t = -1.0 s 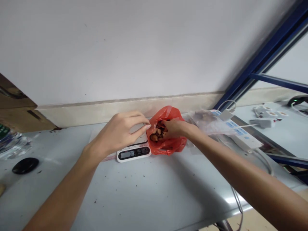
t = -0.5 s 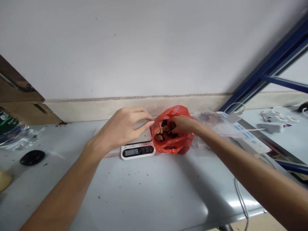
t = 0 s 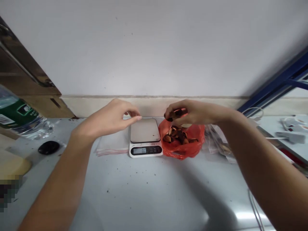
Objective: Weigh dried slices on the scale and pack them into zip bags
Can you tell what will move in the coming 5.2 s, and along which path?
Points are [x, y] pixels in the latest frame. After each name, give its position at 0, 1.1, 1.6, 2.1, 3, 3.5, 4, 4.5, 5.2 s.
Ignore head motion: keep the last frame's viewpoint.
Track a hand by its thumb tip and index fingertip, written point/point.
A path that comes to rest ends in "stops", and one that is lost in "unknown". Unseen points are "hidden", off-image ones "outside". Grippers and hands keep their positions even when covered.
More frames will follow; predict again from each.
pale dried slice: hidden [154, 148] [154, 148] [162, 166] [136, 132] stops
small bunch of brown dried slices: [174, 116] [144, 126] stops
dark dried slice: hidden hidden [177, 121] [179, 124] [156, 124] [155, 127] [162, 125] hidden hidden
left hand: [140, 117]/[138, 121] [124, 131]/[125, 125] [151, 150]/[152, 150] [154, 167]/[156, 167] [121, 140]/[119, 135] [113, 149]/[115, 147] [110, 131]/[111, 131] [116, 134]/[118, 134] [116, 133]/[119, 133]
right hand: [174, 125]/[166, 123] [148, 119]/[140, 117] [177, 128]/[171, 123] [186, 124]/[180, 123] [157, 122]/[154, 121] [157, 125]/[154, 125] [165, 121]/[160, 122] unknown

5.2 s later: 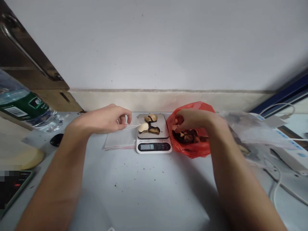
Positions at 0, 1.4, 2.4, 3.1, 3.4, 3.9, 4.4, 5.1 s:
clear zip bag: [121, 130] [123, 125] [136, 117] [124, 124] [121, 125] [126, 125] [129, 126] [128, 120]
small bunch of brown dried slices: [152, 123] [152, 123] [152, 123] [152, 122] [156, 122] [157, 122] [160, 115] [122, 131]
left hand: [123, 128]/[126, 128] [132, 107]/[125, 106] [148, 133]/[149, 98] unknown
right hand: [180, 132]/[176, 130] [138, 112]/[135, 119] [144, 114]/[147, 114] [152, 132]/[147, 120] [157, 130]/[148, 124] [161, 127]/[151, 128] [160, 119]/[157, 120] [150, 106]/[146, 105]

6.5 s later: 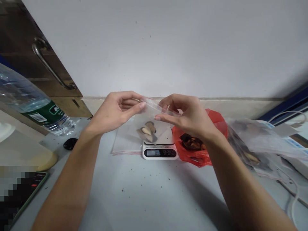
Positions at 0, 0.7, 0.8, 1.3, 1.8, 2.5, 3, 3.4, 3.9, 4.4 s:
red plastic bag: [199, 139] [199, 139] [199, 139] [199, 139] [199, 139] [199, 139] [199, 139] [199, 139] [209, 136] [211, 135]
clear zip bag: [147, 123] [156, 129] [156, 128] [153, 121] [246, 113] [270, 135] stops
pale dried slice: [146, 131] [156, 136] [156, 135] [150, 128] [210, 114] hidden hidden hidden hidden hidden
small bunch of brown dried slices: [150, 131] [158, 138] [158, 137] [153, 132] [211, 113] [242, 123] [260, 129] stops
left hand: [148, 104]/[147, 105] [156, 111]/[153, 118] [151, 108]/[147, 116] [147, 101]/[144, 109] [202, 130]/[207, 125] [212, 167]/[213, 159] [189, 144]/[188, 151] [192, 158]/[193, 154] [179, 146]/[191, 150] [184, 144]/[197, 149]
right hand: [149, 117]/[165, 115] [160, 112]/[159, 115] [165, 111]/[165, 113] [172, 107]/[186, 111] [239, 113]/[226, 112] [246, 128]/[235, 125] [196, 148]/[196, 134] [197, 148]/[188, 130] [204, 144]/[196, 134] [218, 156]/[223, 156]

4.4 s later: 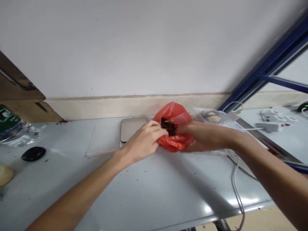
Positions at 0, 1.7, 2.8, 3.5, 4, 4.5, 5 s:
clear zip bag: [104, 139] [104, 139] [104, 139] [104, 139] [104, 139] [99, 147] [97, 148]
handful of brown dried slices: hidden [164, 126] [139, 120] [128, 130] stops
left hand: [156, 138]/[167, 141] [170, 145]/[159, 150] [124, 129]/[125, 125] [125, 136]/[130, 125] [107, 154]/[111, 142] [103, 153]/[106, 149] [107, 156]/[107, 150]
right hand: [183, 144]/[186, 144] [166, 132]/[163, 130] [148, 123]/[142, 122] [140, 125]/[136, 122] [143, 119]/[139, 118] [167, 125]/[159, 127] [149, 129]/[143, 130]

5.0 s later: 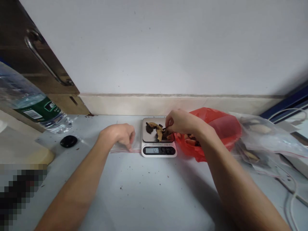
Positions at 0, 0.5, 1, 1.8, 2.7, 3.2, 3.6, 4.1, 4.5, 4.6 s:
clear zip bag: [125, 144] [125, 145] [125, 145] [126, 143] [126, 138] [126, 138] [127, 134] [135, 134] [143, 129] [143, 125]
dark curved dried slice: [167, 132] [168, 118] [178, 127] [190, 130] hidden hidden hidden hidden hidden hidden
left hand: [129, 152]/[129, 146] [125, 148]/[128, 147] [126, 149]/[129, 150] [128, 146]/[130, 147] [131, 133]/[131, 131] [130, 134]/[131, 133] [136, 129]/[132, 124] [151, 128]/[139, 113] [161, 117]/[150, 98] [161, 131]/[154, 98]
right hand: [173, 130]/[165, 131] [172, 122]/[166, 122] [186, 123]/[181, 125] [200, 124]/[194, 127] [165, 123]/[163, 123] [166, 120]/[163, 122] unknown

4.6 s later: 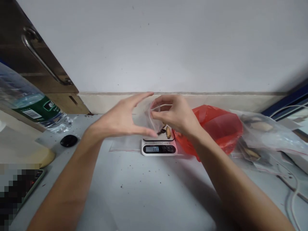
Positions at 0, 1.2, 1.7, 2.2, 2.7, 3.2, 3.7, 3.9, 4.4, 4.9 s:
clear zip bag: [143, 123] [135, 124] [134, 126] [132, 126] [129, 125] [131, 126] [139, 126] [140, 123] [134, 123] [134, 127]
handful of brown dried slices: [163, 130] [163, 130] [163, 130] [163, 130] [154, 127] [154, 124] [164, 114] [160, 110] [123, 132] [122, 138]
left hand: [162, 130]/[154, 96] [147, 139]/[145, 113] [147, 140]/[145, 117] [146, 139]/[143, 117] [142, 137]/[140, 115] [143, 138]/[141, 117] [153, 140]/[149, 116] [158, 135]/[153, 113] [152, 128]/[145, 108] [152, 132]/[146, 112]
right hand: [149, 116]/[148, 111] [190, 125]/[183, 124] [192, 123]/[187, 124] unknown

